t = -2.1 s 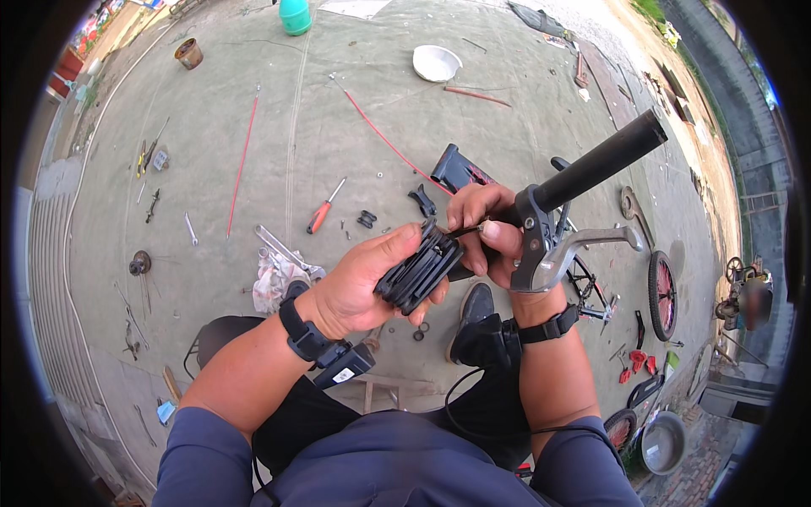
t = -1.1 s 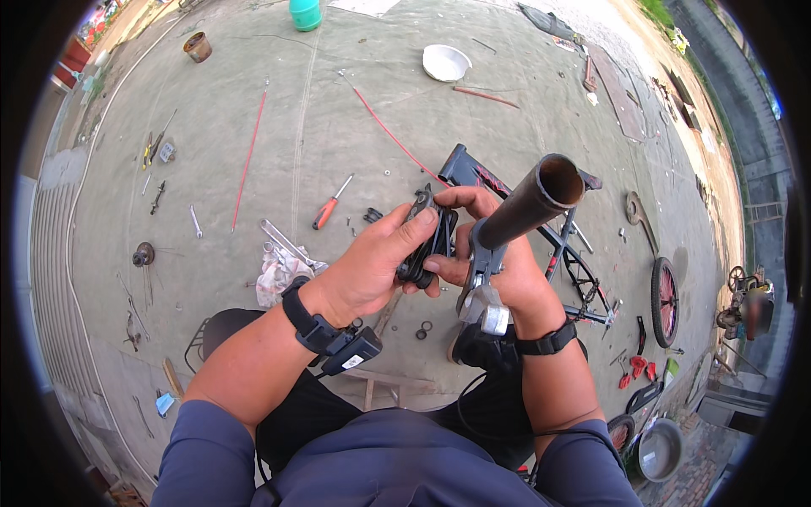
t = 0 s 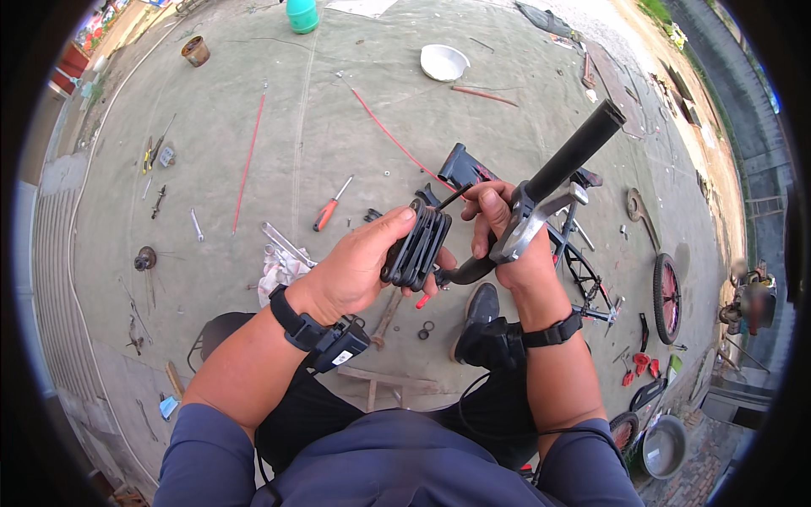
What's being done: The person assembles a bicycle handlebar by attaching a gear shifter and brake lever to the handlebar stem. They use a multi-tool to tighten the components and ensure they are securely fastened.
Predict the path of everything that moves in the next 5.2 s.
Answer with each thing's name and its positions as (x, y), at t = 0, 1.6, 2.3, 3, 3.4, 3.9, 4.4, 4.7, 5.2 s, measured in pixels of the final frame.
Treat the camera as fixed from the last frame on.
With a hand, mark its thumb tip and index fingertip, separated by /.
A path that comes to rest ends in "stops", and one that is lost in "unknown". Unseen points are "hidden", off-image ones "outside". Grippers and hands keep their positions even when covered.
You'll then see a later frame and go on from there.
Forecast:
black folding multi-tool: (416, 246) (395, 230) (392, 237) (397, 262) (401, 242) (377, 242) (362, 275) (369, 251) (373, 206)
black handlebar with silver brake lever: (527, 200) (481, 233) (476, 230) (479, 215) (485, 208) (465, 219) (452, 258) (464, 247) (470, 229)
left hand: (406, 205)/(442, 224) (395, 244)/(430, 241) (404, 260)/(431, 237) (405, 229)/(415, 226) (407, 266)/(408, 201) (384, 239)/(386, 216) (375, 257)/(387, 247) (375, 194)/(389, 209) (375, 204)/(373, 172)
right hand: (486, 186)/(469, 193) (435, 272)/(433, 261) (437, 269)/(425, 265) (456, 232)/(448, 218) (461, 227)/(455, 210) (456, 242)/(448, 218) (453, 275)/(432, 248) (444, 268)/(431, 251) (436, 261)/(423, 246)

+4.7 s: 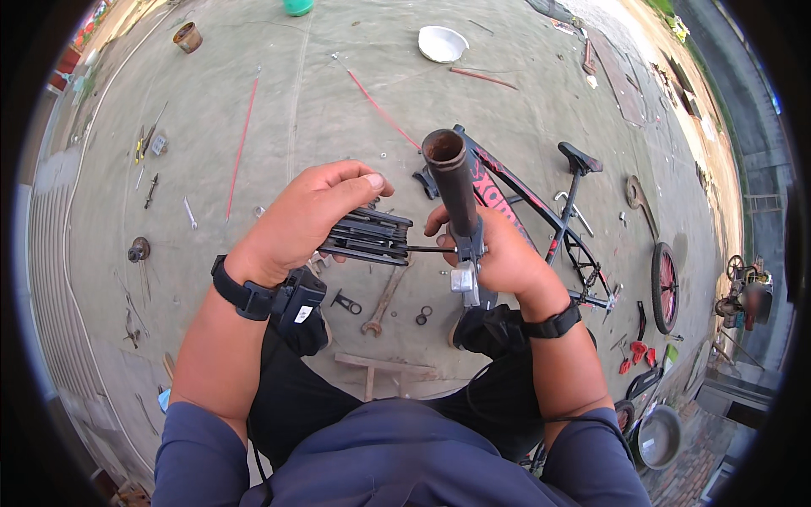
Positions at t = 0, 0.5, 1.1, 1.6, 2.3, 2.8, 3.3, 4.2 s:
black folding multi-tool: (367, 236) (371, 188) (396, 216) (388, 207) (402, 215) (401, 209) (426, 241) (418, 248)
black handlebar with silver brake lever: (466, 231) (473, 213) (488, 211) (512, 194) (534, 200) (523, 201) (504, 204) (484, 211)
left hand: (373, 175)/(388, 191) (374, 185)/(371, 152) (388, 170)/(408, 200) (391, 180)/(384, 171) (376, 172)/(413, 183) (403, 192)/(419, 177) (409, 251)/(434, 217) (405, 248)/(435, 218)
right hand: (446, 253)/(432, 235) (438, 246)/(424, 230) (444, 231)/(439, 221) (462, 214)/(447, 202) (473, 199)/(459, 191) (458, 196)/(453, 176) (451, 238)/(456, 227) (443, 247)/(443, 238)

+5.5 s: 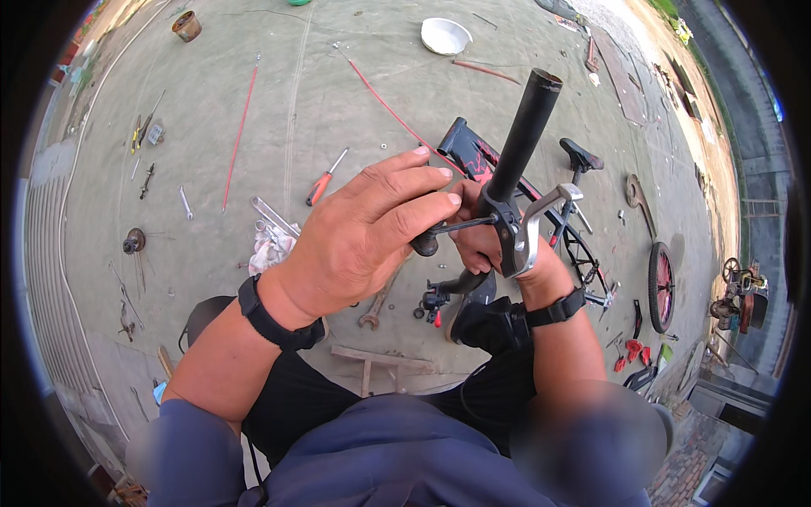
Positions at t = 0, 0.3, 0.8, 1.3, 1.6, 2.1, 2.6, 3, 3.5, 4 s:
black folding multi-tool: (424, 238) (419, 198) (421, 178) (419, 225) (423, 271) (418, 224) (418, 212) (415, 178) (417, 180) (407, 254)
black handlebar with silver brake lever: (497, 202) (492, 204) (485, 208) (486, 205) (486, 205) (510, 192) (490, 200) (484, 204) (480, 207) (483, 201)
left hand: (395, 229)/(448, 200) (408, 225)/(453, 208) (413, 224)/(452, 215) (415, 253)/(436, 189) (410, 211)/(444, 238) (420, 253)/(425, 189) (402, 219)/(439, 195) (410, 221)/(449, 209) (408, 225)/(448, 206) (408, 195)/(433, 220)
right hand: (452, 234)/(452, 222) (451, 238)/(448, 224) (448, 248)/(436, 235) (447, 236)/(446, 227) (453, 222)/(458, 209) (464, 218)/(468, 204) (446, 234)/(447, 227) (450, 246)/(441, 238) (448, 246)/(437, 239) (458, 220)/(460, 202)

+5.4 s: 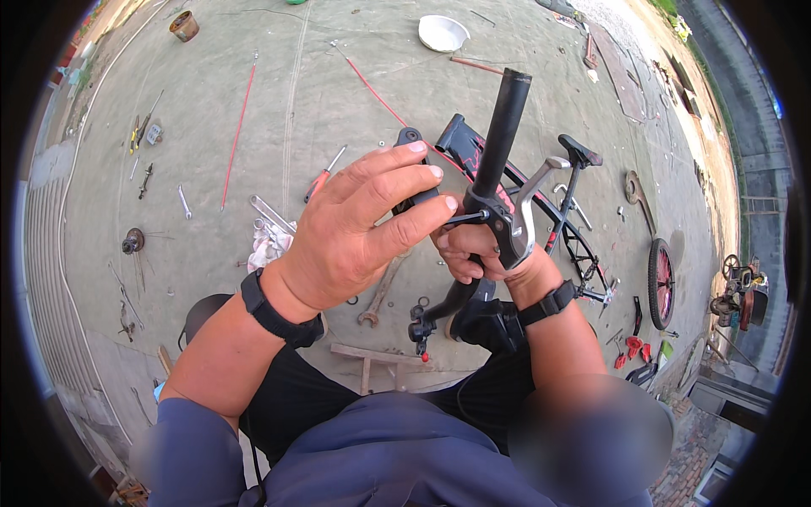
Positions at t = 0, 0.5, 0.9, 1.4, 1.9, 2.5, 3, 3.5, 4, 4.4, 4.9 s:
black folding multi-tool: (413, 172) (415, 185) (416, 232) (414, 260) (407, 219) (402, 224) (402, 221) (393, 234) (421, 207) (423, 220) (416, 263)
black handlebar with silver brake lever: (482, 199) (480, 203) (480, 202) (479, 196) (486, 194) (477, 182) (474, 186) (469, 239) (500, 211) (500, 209) (494, 200)
left hand: (409, 218)/(449, 203) (401, 218)/(444, 202) (409, 238)/(440, 198) (419, 212)/(429, 210) (413, 205)/(411, 173) (421, 300)/(408, 177) (431, 288)/(404, 171) (390, 156)/(410, 221) (403, 187)/(415, 160) (433, 271)/(437, 172) (421, 205)/(432, 202)
right hand: (448, 240)/(438, 235) (448, 246)/(435, 237) (446, 238)/(442, 229) (450, 222)/(451, 210) (461, 204)/(465, 187) (452, 216)/(452, 198) (448, 223)/(445, 207) (437, 247)/(437, 229) (444, 241)/(444, 220) (445, 239)/(445, 220) (457, 214)/(462, 198)

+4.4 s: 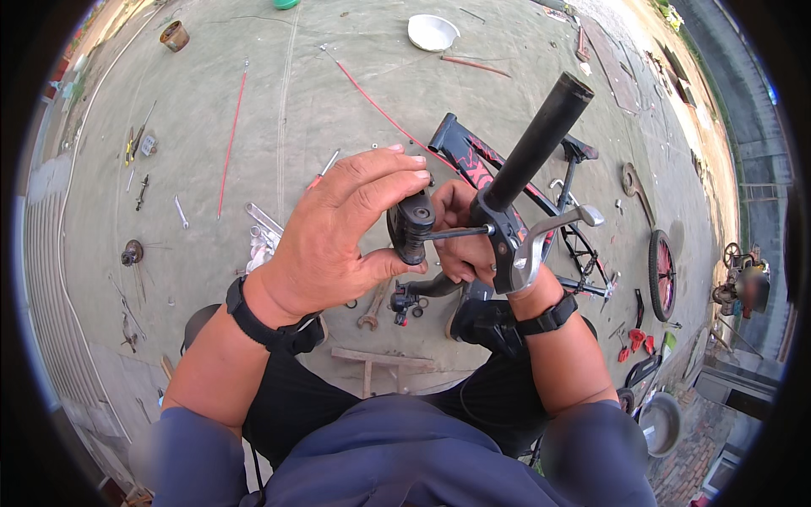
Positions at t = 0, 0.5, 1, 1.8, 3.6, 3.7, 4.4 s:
black folding multi-tool: (411, 223) (407, 267) (423, 211) (391, 227) (421, 240) (419, 240) (398, 209)
black handlebar with silver brake lever: (492, 208) (486, 199) (500, 180) (471, 234) (490, 192) (488, 194) (469, 228)
left hand: (424, 274)/(422, 174) (408, 209)/(422, 204) (427, 302)/(424, 165) (385, 163)/(402, 214) (403, 281)/(416, 186) (408, 277)/(412, 185) (417, 208)/(404, 166)
right hand: (437, 240)/(436, 221) (449, 214)/(453, 199) (462, 201)/(465, 185) (436, 243)/(436, 228) (447, 222)/(449, 205) (445, 224)/(447, 207) (436, 236)/(439, 218)

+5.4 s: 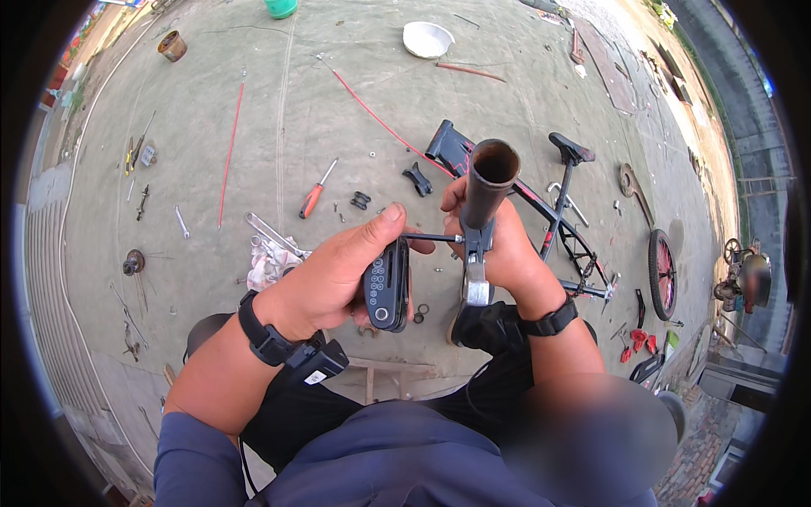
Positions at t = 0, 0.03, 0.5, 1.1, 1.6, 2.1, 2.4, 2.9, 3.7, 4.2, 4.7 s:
black folding multi-tool: (387, 283) (384, 282) (372, 271) (319, 220) (305, 211) (273, 198) (283, 211) (343, 256) hidden hidden hidden
black handlebar with silver brake lever: (476, 222) (475, 224) (485, 216) (433, 219) (417, 221) (431, 216) (452, 204) (444, 204) (424, 224) (430, 232) (417, 243)
left hand: (392, 208)/(424, 253) (391, 208)/(423, 255) (398, 244)/(370, 246) (329, 222)/(308, 205) (309, 224)/(298, 199) (280, 205)/(262, 183) (289, 216)/(270, 195) (356, 253)/(339, 202) (431, 311)/(417, 187) (410, 308)/(421, 193) (380, 316)/(408, 221)
right hand: (448, 232)/(447, 209) (448, 234)/(447, 207) (458, 226)/(458, 203) (430, 234)/(432, 206) (427, 237)/(424, 209) (432, 236)/(423, 207) (431, 218)/(431, 201) (424, 219)/(426, 205) (403, 251)/(388, 214) (405, 264)/(383, 229) (418, 260)/(400, 231)

